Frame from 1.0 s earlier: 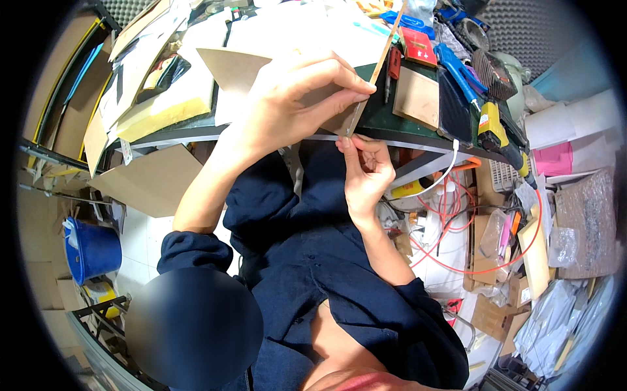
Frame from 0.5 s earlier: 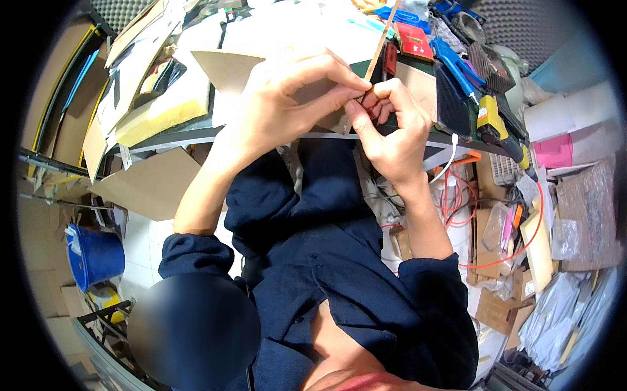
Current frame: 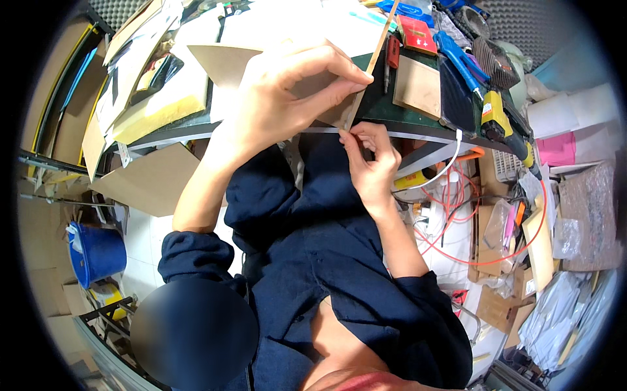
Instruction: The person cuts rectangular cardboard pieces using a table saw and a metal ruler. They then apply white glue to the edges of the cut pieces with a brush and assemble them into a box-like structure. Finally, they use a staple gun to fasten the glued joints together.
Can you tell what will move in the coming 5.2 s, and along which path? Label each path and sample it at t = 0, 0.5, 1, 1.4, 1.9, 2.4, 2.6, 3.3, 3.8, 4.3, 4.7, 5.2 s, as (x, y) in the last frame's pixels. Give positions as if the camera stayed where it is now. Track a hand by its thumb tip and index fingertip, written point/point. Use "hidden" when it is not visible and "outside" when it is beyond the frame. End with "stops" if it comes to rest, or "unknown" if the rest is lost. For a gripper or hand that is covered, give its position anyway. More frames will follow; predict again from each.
left hand: (343, 88)/(358, 76) (343, 89)/(357, 77) (341, 87)/(354, 76) (323, 83)/(336, 74) (322, 95)/(335, 84) (321, 100)/(334, 93) (329, 100)/(342, 90) (342, 97)/(355, 84) (341, 88)/(356, 78) stops
right hand: (342, 133)/(355, 129) (342, 135)/(351, 133) (341, 134)/(349, 129) (400, 174)/(400, 172) (453, 151)/(454, 150) (448, 148)/(450, 148) (450, 150)/(452, 150) (467, 161)/(465, 161) (360, 148)/(376, 131) (338, 135)/(349, 133) (375, 142)/(373, 139) (511, 150)/(514, 117)

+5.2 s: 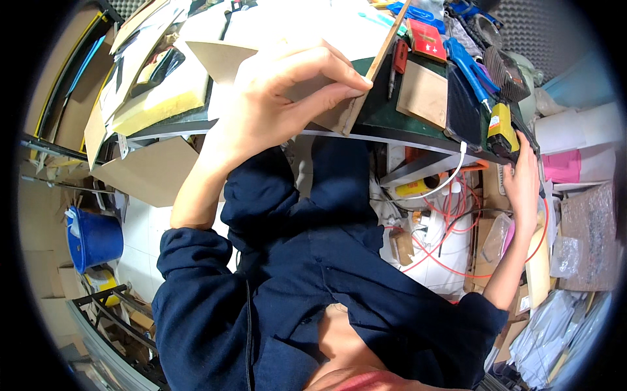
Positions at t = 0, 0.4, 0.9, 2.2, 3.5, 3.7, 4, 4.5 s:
yellow and black pneumatic staple gun: (504, 130) (528, 152) (466, 171) (439, 146) (443, 149) (452, 168) (437, 178) (413, 167)
left hand: (340, 92)/(357, 83) (345, 93)/(358, 83) (340, 92)/(354, 82) (340, 97)/(352, 82) (344, 92)/(358, 78) (321, 87)/(323, 43) (316, 147)/(322, 139) (339, 139)/(343, 130)
right hand: (516, 165)/(522, 132) (529, 174)/(539, 158) (452, 194)/(459, 160) (418, 168)/(425, 138) (423, 173)/(431, 143) (435, 186)/(442, 154) (421, 194)/(429, 169) (399, 181)/(402, 160)

